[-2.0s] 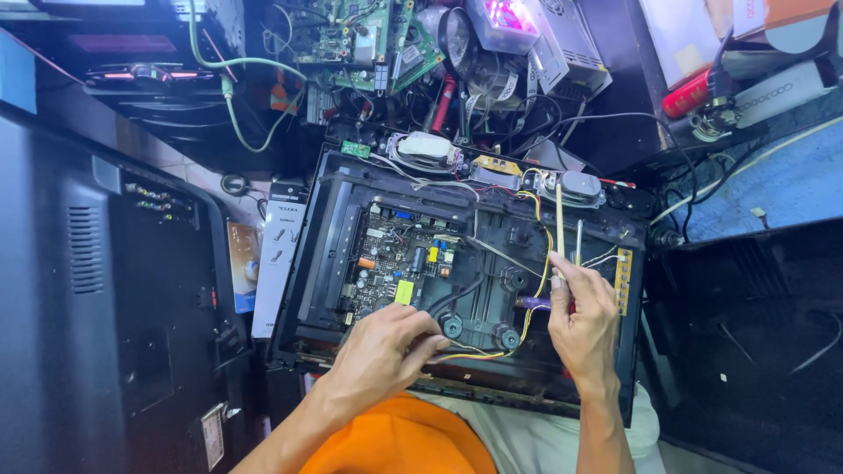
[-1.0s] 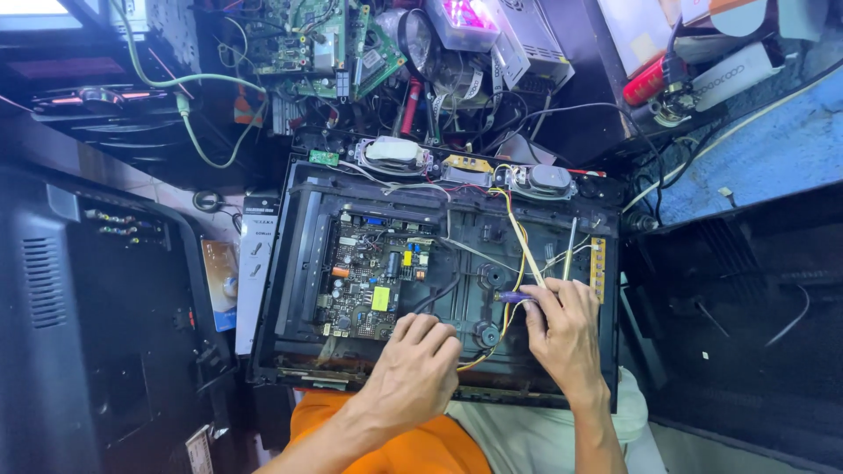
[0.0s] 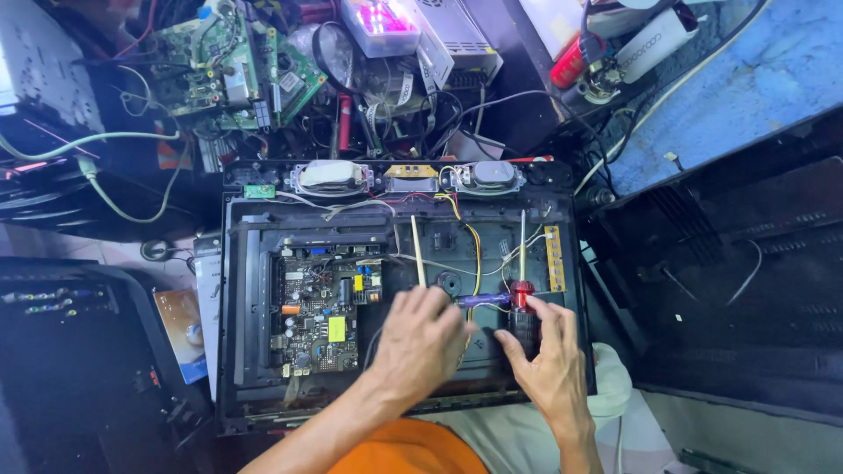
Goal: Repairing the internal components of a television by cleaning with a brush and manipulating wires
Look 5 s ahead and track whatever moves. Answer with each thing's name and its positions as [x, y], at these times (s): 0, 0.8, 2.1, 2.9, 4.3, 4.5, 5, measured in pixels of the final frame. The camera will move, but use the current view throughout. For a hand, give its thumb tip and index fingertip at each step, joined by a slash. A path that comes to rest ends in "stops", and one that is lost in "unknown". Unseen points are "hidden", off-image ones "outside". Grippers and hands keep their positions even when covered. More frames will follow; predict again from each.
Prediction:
small purple screwdriver: [501, 299] [496, 300] [404, 321] [426, 283] [425, 291] stops
yellow and red wire bundle: [477, 283] [477, 283] [477, 283] [477, 283] [460, 282] [459, 279] [456, 273]
left hand: [477, 325]/[453, 325] [474, 314]/[465, 300] [395, 354]/[379, 357] [430, 330]/[417, 339] [407, 344]/[402, 358] [392, 334]/[396, 348] [381, 325]/[383, 339]
right hand: [500, 336]/[528, 297] [508, 332]/[504, 306] [494, 336]/[497, 311] [480, 313]/[474, 296] [490, 302]/[490, 276] [512, 308]/[520, 279] [501, 306]/[506, 291]

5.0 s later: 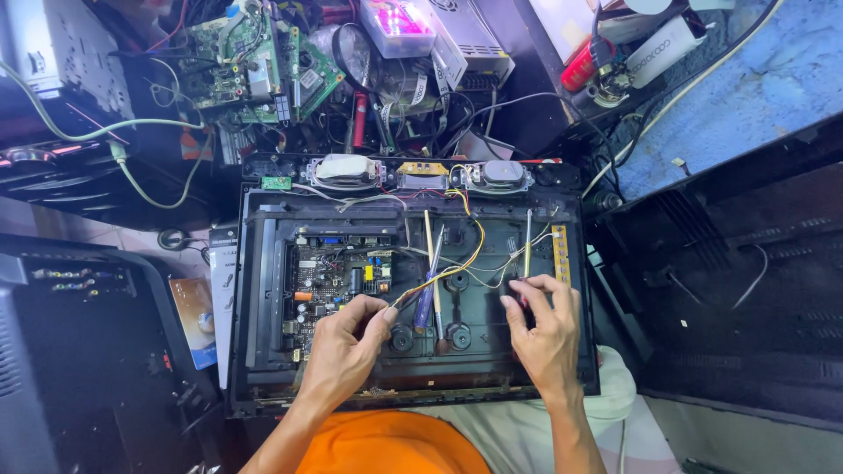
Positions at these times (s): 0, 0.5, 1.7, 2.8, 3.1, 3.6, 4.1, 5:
yellow and red wire bundle: [464, 265] [458, 260] [461, 266] [412, 291] [400, 302] [433, 307] [430, 310] [435, 304]
thin pale wire with connector: [495, 284] [495, 284] [495, 284] [495, 284] [495, 284] [289, 355] [281, 363] [276, 340]
left hand: [390, 311]/[391, 325] [386, 314]/[386, 330] [363, 332]/[378, 322] [310, 381]/[300, 374] [301, 375]/[300, 373] [290, 351]/[295, 339] [305, 333]/[325, 295] [305, 329]/[324, 311]
right hand: [507, 298]/[513, 283] [472, 294]/[467, 278] [419, 296]/[414, 289] [414, 294]/[406, 285] [380, 329]/[364, 302] [354, 342]/[339, 339] [355, 357]/[338, 349] [337, 336]/[332, 311]

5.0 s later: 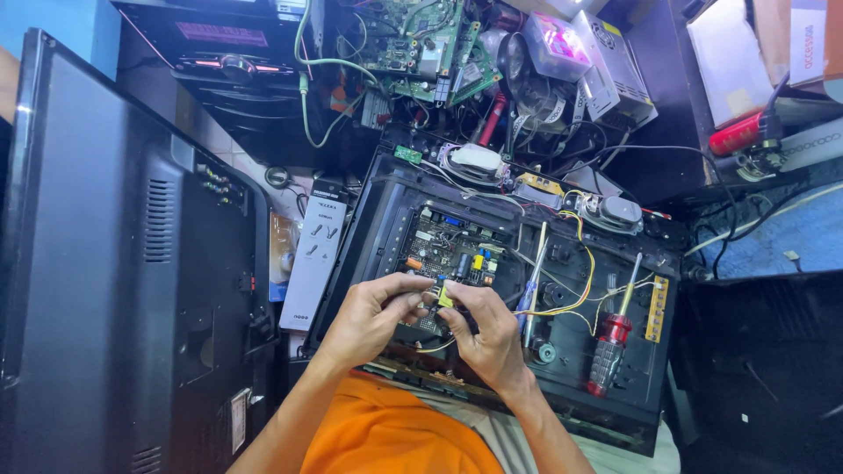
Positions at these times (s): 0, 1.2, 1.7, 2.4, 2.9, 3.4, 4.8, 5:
thin pale wire with connector: [437, 292] [439, 293] [437, 296] [434, 298] [429, 300] [434, 305] [424, 301] [420, 301]
left hand: [416, 296]/[436, 285] [429, 298]/[440, 286] [426, 295]/[438, 293] [419, 301]/[430, 293] [425, 304]/[426, 295] [426, 305]/[429, 296] [415, 304]/[422, 294] [413, 305]/[419, 296]
right hand: [445, 312]/[447, 287] [449, 293]/[441, 285] [445, 294]/[438, 284] [444, 297]/[439, 291] [433, 307]/[426, 291] [437, 305]/[435, 300] [431, 302]/[433, 301] [425, 303]/[428, 300]

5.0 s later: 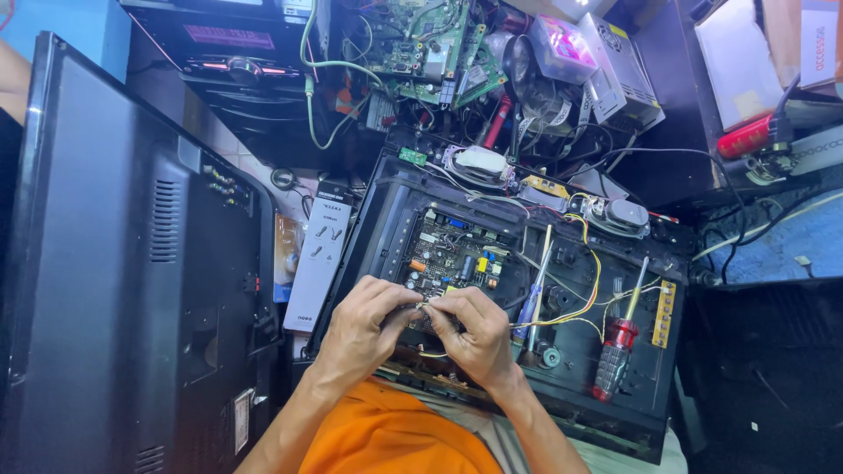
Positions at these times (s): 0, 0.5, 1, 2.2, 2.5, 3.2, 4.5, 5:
thin pale wire with connector: [423, 304] [419, 314] [418, 314] [426, 323] [425, 319] [430, 317] [425, 328] [423, 338]
left hand: [416, 308]/[422, 299] [408, 306]/[413, 307] [411, 312]/[414, 305] [408, 319]/[409, 315] [407, 321]/[405, 314] [408, 320]/[407, 313] [403, 322]/[404, 313] [406, 326]/[404, 321]
right hand: [427, 306]/[430, 303] [421, 319]/[421, 315] [423, 316]/[426, 310] [430, 329]/[429, 321] [431, 325]/[432, 318] [433, 320]/[434, 311] [432, 324]/[434, 318] [428, 335]/[426, 330]

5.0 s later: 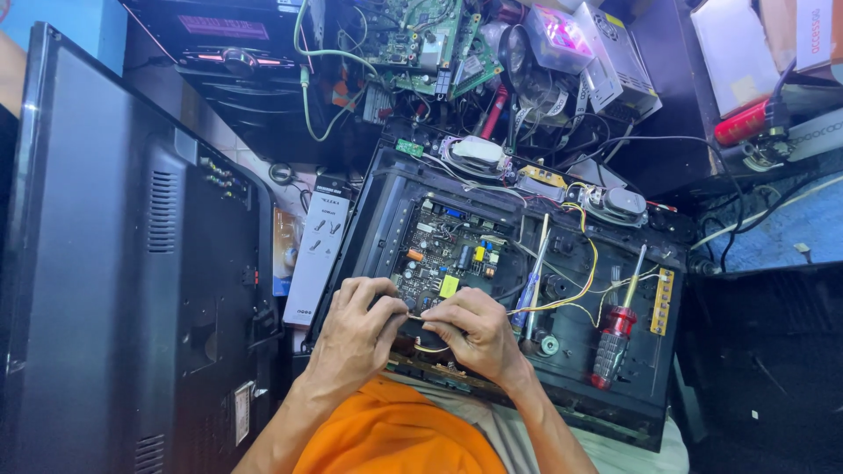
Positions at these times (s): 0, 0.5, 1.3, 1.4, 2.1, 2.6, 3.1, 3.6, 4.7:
thin pale wire with connector: [416, 316] [424, 296] stops
left hand: [403, 315]/[402, 310] [393, 307]/[394, 304] [402, 314]/[405, 307] [416, 324]/[413, 313] [429, 333]/[427, 323] [422, 330]/[421, 321] [425, 327]/[422, 322] [402, 307]/[417, 304] [391, 315]/[400, 306]
right hand: [426, 323]/[424, 318] [409, 359]/[424, 334] [454, 310]/[441, 320] [453, 311]/[441, 322] [448, 318]/[434, 319] [440, 320]/[431, 318] [437, 326]/[429, 322] [438, 322]/[430, 319] [412, 326]/[407, 312]

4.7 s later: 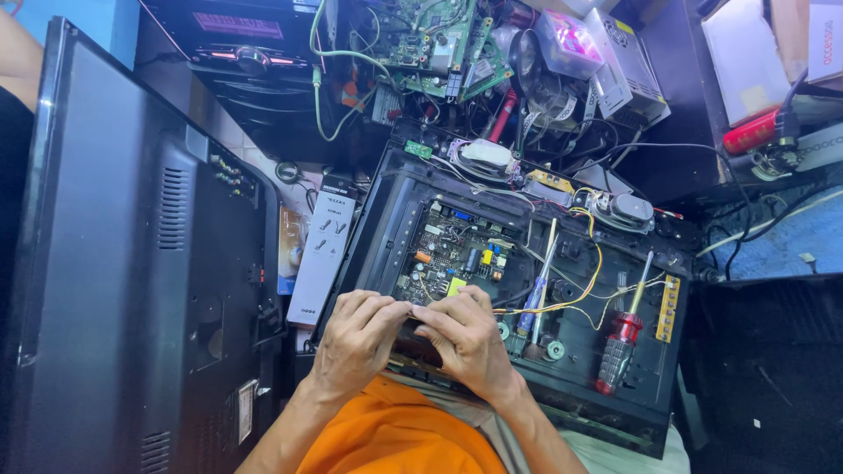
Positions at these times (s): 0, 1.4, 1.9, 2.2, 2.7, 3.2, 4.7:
yellow and red wire bundle: [540, 309] [539, 311] [540, 308] [537, 294] stops
right hand: [419, 327]/[413, 313] [590, 295]/[583, 273] [602, 305]/[586, 277] [593, 295]/[592, 269] [558, 294]/[563, 272] [550, 294]/[558, 270] [416, 332]/[423, 325]

